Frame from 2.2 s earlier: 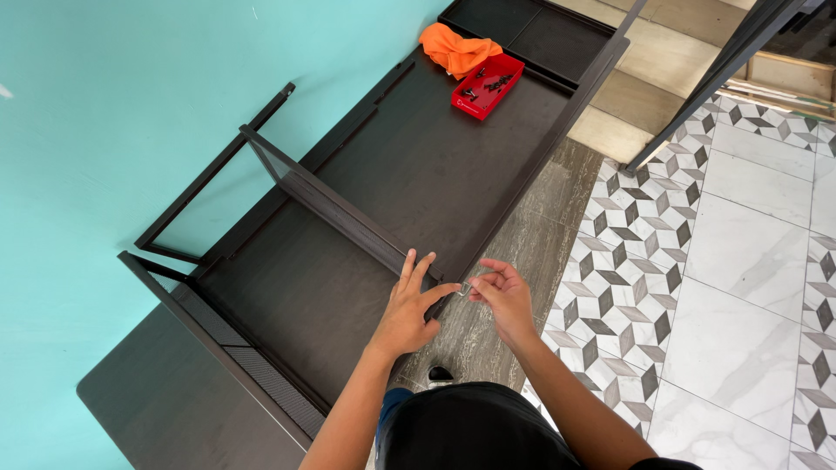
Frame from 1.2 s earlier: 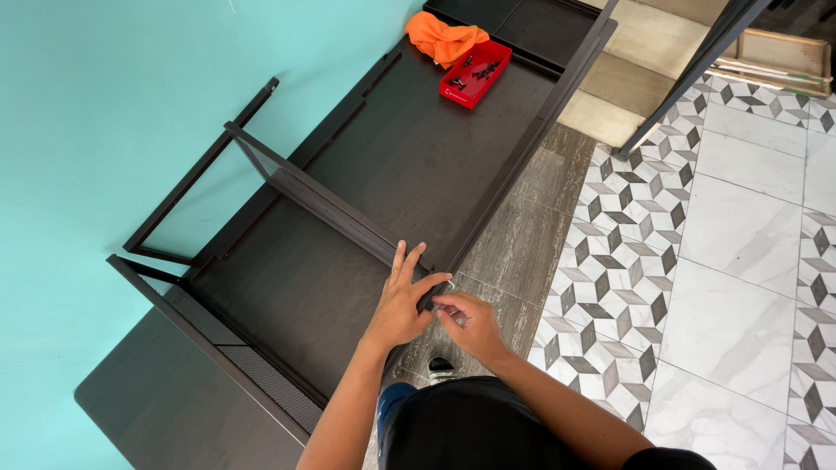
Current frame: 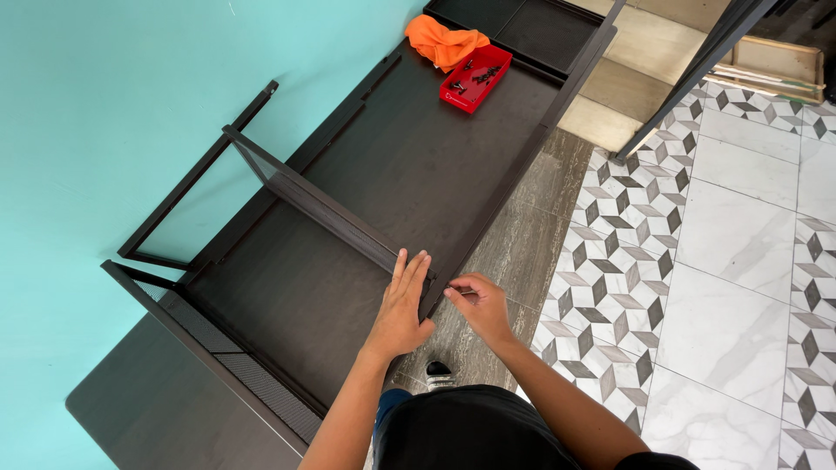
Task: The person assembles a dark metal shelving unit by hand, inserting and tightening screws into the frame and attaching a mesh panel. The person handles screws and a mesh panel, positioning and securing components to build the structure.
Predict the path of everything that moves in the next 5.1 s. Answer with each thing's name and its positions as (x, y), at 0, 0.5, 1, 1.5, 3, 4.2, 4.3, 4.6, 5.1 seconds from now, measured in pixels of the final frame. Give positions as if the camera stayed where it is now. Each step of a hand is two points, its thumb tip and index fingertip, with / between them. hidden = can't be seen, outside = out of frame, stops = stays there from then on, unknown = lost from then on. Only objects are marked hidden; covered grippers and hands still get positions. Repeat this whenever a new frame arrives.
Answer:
small silver hex key: (466, 292) (476, 297) (477, 307) (449, 375) (586, 321) (556, 171) (548, 164) (525, 146) (519, 133)
black screw: (452, 287) (456, 289) (458, 299) (431, 380) (570, 319) (481, 105) (481, 112) (474, 114) (474, 106)
left hand: (422, 320)/(427, 257) (422, 313)/(434, 260) (430, 318)/(431, 272) (427, 386)/(428, 372) (559, 322)/(562, 308) (474, 110)/(473, 109) (473, 116)/(472, 115) (469, 123)/(468, 122) (458, 98)/(458, 101)
right hand: (448, 291)/(449, 284) (459, 297)/(459, 291) (465, 307)/(461, 301) (439, 380)/(433, 371) (592, 314)/(582, 310) (559, 161)/(552, 168) (554, 158)/(548, 166) (531, 128)/(523, 136) (522, 117)/(516, 125)

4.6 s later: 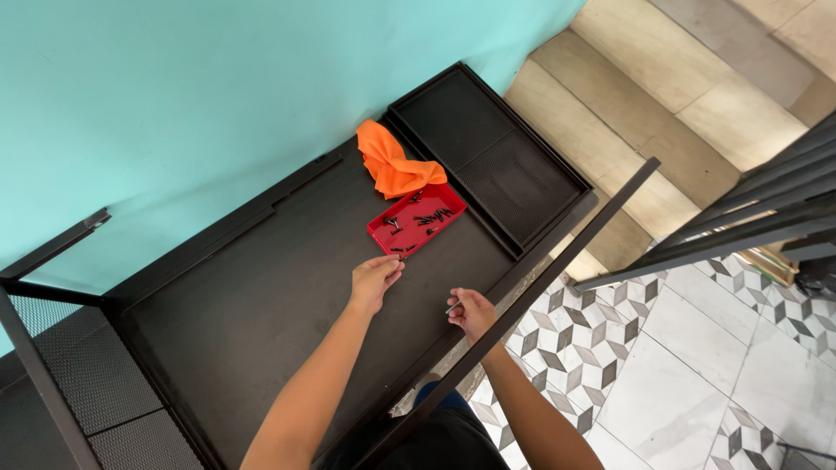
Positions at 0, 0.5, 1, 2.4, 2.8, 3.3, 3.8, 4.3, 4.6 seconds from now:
small silver hex key: (451, 308) (449, 290) (468, 307) hidden hidden hidden hidden hidden hidden
left hand: (395, 262)/(396, 257) (392, 227)/(393, 229) (424, 237)/(423, 227) outside/(394, 464) outside unknown
right hand: (463, 290)/(453, 293) (458, 274)/(450, 277) (485, 290)/(477, 291) outside outside outside outside outside outside

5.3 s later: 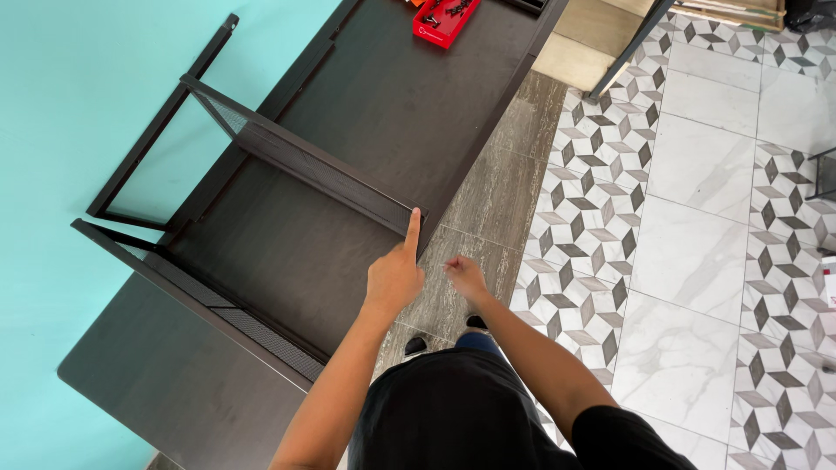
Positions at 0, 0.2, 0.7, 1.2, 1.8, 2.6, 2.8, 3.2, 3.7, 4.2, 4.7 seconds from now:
left hand: (412, 271)/(412, 209) (413, 258)/(419, 206) (422, 247)/(433, 198) (424, 239)/(441, 185) stops
right hand: (444, 265)/(445, 267) (440, 254)/(440, 255) (432, 246)/(433, 248) (433, 244)/(434, 247) (438, 249)/(437, 251) (435, 248)/(436, 252) (434, 252)/(435, 250) (440, 249)/(435, 257) (436, 245)/(431, 264) (432, 244)/(431, 256) (430, 241)/(436, 241)

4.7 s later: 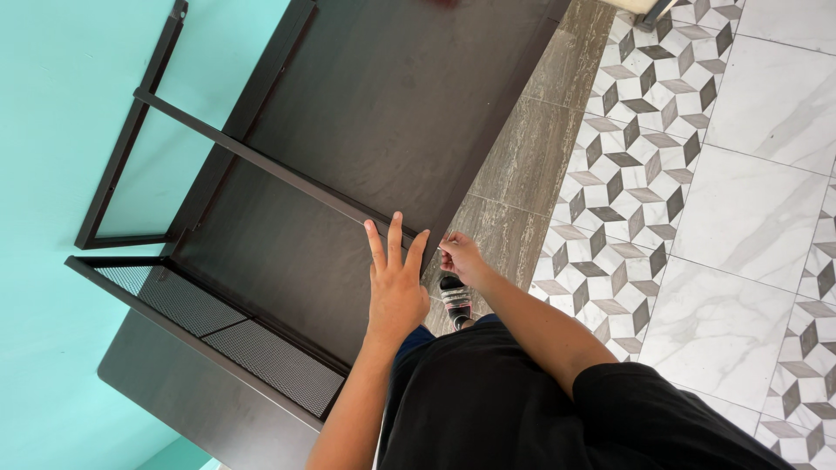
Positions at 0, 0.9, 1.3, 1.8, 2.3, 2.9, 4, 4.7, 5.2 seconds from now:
right hand: (439, 242)/(445, 242) (432, 264)/(439, 256) (435, 259)/(437, 260) (451, 241)/(453, 231) (445, 243)/(443, 244) (431, 265)/(435, 267) (446, 240)/(446, 235) (432, 266)/(440, 259) (439, 254)/(437, 253)

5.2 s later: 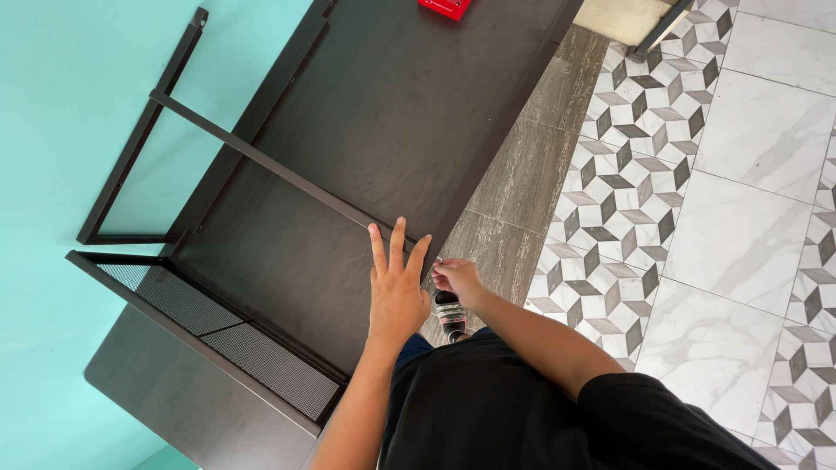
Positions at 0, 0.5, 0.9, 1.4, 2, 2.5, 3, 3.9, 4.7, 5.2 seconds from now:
right hand: (437, 266)/(435, 265) (445, 250)/(449, 242) (447, 246)/(449, 241) (433, 268)/(437, 263) (438, 260)/(438, 258) (450, 244)/(451, 236) (440, 252)/(440, 257) (443, 258)/(438, 255) (445, 247)/(445, 242) (432, 269)/(440, 260)

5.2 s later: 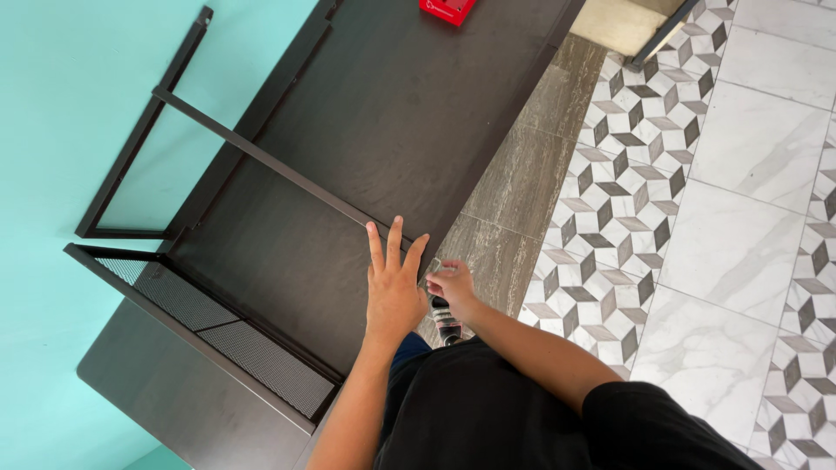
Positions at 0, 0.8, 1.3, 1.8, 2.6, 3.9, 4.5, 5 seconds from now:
right hand: (431, 274)/(439, 266) (447, 252)/(450, 244) (442, 258)/(438, 258) (434, 269)/(437, 267) (438, 260)/(439, 256) (440, 259)/(441, 254) (436, 268)/(440, 261) (435, 267)/(437, 264)

